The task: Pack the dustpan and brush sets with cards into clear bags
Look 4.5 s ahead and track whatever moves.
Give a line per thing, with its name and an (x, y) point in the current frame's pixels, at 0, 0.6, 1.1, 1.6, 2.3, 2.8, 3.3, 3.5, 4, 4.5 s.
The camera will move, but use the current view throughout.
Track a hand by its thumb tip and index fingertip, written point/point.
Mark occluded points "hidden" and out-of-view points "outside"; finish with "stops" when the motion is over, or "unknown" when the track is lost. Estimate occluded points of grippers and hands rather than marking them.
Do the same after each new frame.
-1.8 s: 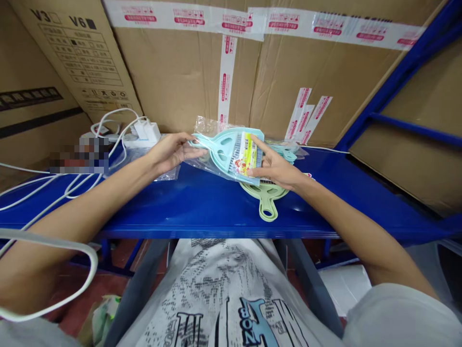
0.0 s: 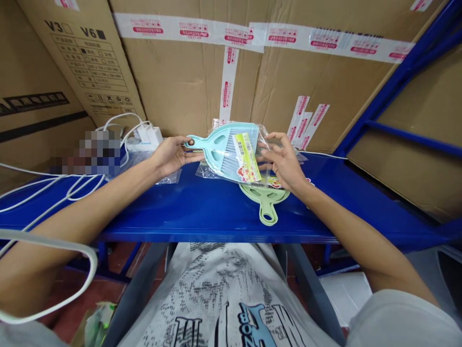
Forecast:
blue dustpan and brush set in clear bag: (231, 151) (231, 150) (233, 150) (236, 154) (240, 154) (243, 155) (303, 136) (287, 147) (279, 148) (279, 147)
left hand: (193, 140)/(191, 139) (193, 136)/(190, 139) (193, 136)/(190, 138) (197, 140)/(194, 143) (201, 145)/(200, 148) (204, 146)/(204, 149) (205, 146)/(210, 145) (207, 148)/(211, 147) (207, 153)/(208, 151) (199, 157)/(204, 157)
right hand: (260, 152)/(267, 139) (254, 161)/(260, 142) (252, 161)/(247, 150) (249, 165)/(246, 144) (251, 155)/(252, 150) (257, 147)/(258, 150) (297, 119)/(297, 123) (282, 134)/(281, 138) (287, 151)/(289, 152) (277, 165)/(269, 151)

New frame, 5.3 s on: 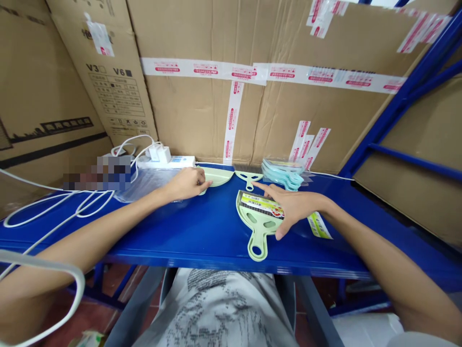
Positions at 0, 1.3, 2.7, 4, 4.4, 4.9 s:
green dustpan and brush set with card: (260, 216) (253, 209) (257, 203) (249, 193) (249, 193) (241, 209)
clear plastic bag: (150, 183) (150, 183) hidden (208, 254) (212, 250) (212, 241)
left hand: (211, 183)/(199, 193) (216, 189)/(210, 192) unknown
right hand: (278, 241)/(252, 182) (267, 233)/(248, 181) (269, 224)/(252, 178) (254, 217)/(252, 165) (251, 219)/(251, 168) (245, 233)/(243, 180)

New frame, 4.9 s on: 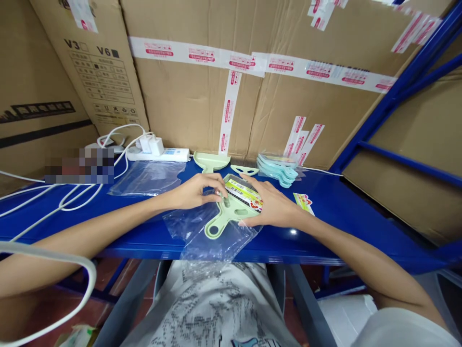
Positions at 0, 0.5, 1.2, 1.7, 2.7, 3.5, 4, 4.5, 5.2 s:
green dustpan and brush set with card: (237, 201) (236, 198) (224, 212) (218, 209) (232, 178) (237, 177) (240, 179) (235, 182) (229, 175)
clear plastic bag: (209, 232) (205, 223) (197, 225) (199, 212) (221, 177) (228, 176) (232, 179) (228, 184) (232, 178)
left hand: (225, 199)/(229, 199) (208, 185)/(204, 187) (216, 194)/(216, 189) (211, 174)/(211, 171) (201, 163)/(201, 154) (206, 162)/(213, 163) (209, 168)/(210, 168) (206, 168)/(211, 168) (199, 158)/(208, 158)
right hand: (241, 224)/(240, 173) (237, 217)/(243, 176) (244, 198)/(239, 189) (241, 201)/(236, 190) (255, 179)/(255, 168) (262, 171)/(261, 162) (264, 164)/(261, 164) (260, 175)/(257, 175) (263, 173)/(262, 171)

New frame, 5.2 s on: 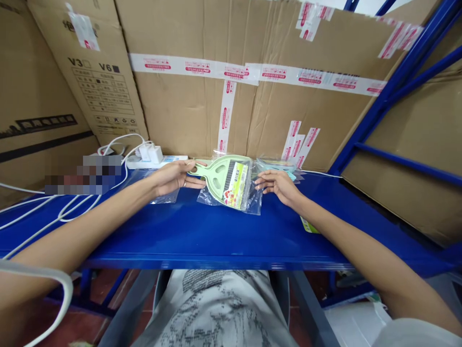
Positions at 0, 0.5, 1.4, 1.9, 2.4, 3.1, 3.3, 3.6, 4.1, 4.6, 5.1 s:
green dustpan and brush set with card: (227, 180) (235, 185) (235, 181) (265, 151) (277, 157) (261, 163) (270, 163) stops
clear plastic bag: (230, 183) (238, 188) (239, 185) (278, 151) (283, 156) (273, 161) stops
green dustpan: (208, 165) (208, 165) (208, 165) (208, 165) (208, 165) (208, 165) (208, 165) (208, 165) (209, 166) (210, 171) (219, 177)
small green brush: (243, 174) (243, 174) (243, 174) (243, 174) (243, 174) (243, 174) (243, 174) (243, 174) (243, 174) (245, 182) (275, 159)
left hand: (197, 164)/(206, 164) (203, 168)/(212, 169) (202, 167)/(211, 169) (199, 157)/(208, 162) (202, 164)/(205, 168) (210, 170)/(207, 172) (210, 171)/(207, 174) (207, 172)/(205, 174) (205, 186)/(202, 187) (205, 186)/(199, 191) (202, 187)/(200, 186)
right hand: (261, 177)/(260, 175) (246, 186)/(247, 180) (264, 164)/(251, 175) (287, 154)/(289, 147) (285, 146)/(281, 145) (286, 174)/(282, 162) (282, 172)/(278, 170) (279, 187)/(276, 173) (274, 173)/(271, 155) (258, 198)/(247, 198) (310, 144)/(306, 143)

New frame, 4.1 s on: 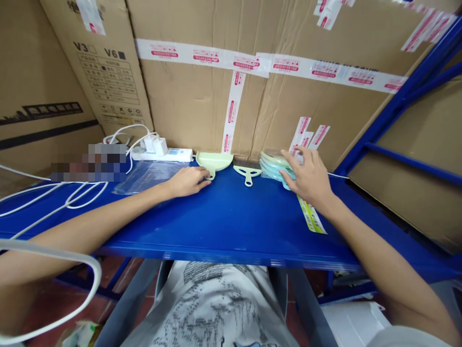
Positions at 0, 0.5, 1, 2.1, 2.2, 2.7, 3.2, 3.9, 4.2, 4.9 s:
green dustpan: (214, 161) (216, 166) (225, 172) (235, 198) (238, 199) (240, 198) (240, 198) (242, 203) (243, 200) (235, 189)
small green brush: (248, 171) (249, 178) (282, 156) (259, 192) (268, 191) (260, 192) (271, 182) (240, 191) (237, 197) (231, 187)
left hand: (210, 181)/(206, 181) (209, 181)/(203, 185) (207, 182)/(204, 181) (213, 192)/(216, 186) (214, 192)/(216, 186) (217, 192)/(217, 185) (218, 192)/(218, 186) (221, 200)/(224, 179) (223, 200)/(225, 183) (216, 181)/(214, 178)
right hand: (280, 171)/(278, 152) (262, 195)/(251, 195) (321, 141)/(317, 140) (267, 177)/(265, 174) (274, 175)/(274, 172) (265, 199)/(256, 195) (276, 170)/(273, 168) (256, 206)/(248, 177) (254, 212)/(243, 198) (298, 180)/(303, 185)

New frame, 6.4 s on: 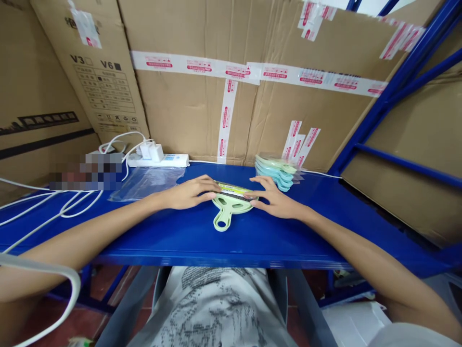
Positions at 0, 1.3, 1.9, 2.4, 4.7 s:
green dustpan: (232, 201) (232, 201) (232, 201) (229, 203) (261, 185)
small green brush: (230, 204) (230, 204) (231, 204) (226, 205) (256, 185)
yellow-green printed card: (235, 191) (234, 190) (234, 191) (234, 196) (269, 183)
clear plastic bag: (147, 183) (147, 183) (147, 183) (147, 183) (206, 193)
left hand: (218, 196)/(225, 195) (217, 195)/(224, 192) (214, 185)/(214, 181) (217, 185)/(213, 187) (209, 193)/(213, 197)
right hand: (251, 203)/(243, 195) (255, 197)/(245, 192) (253, 207)/(245, 186) (249, 219)/(242, 187) (270, 171)/(268, 171)

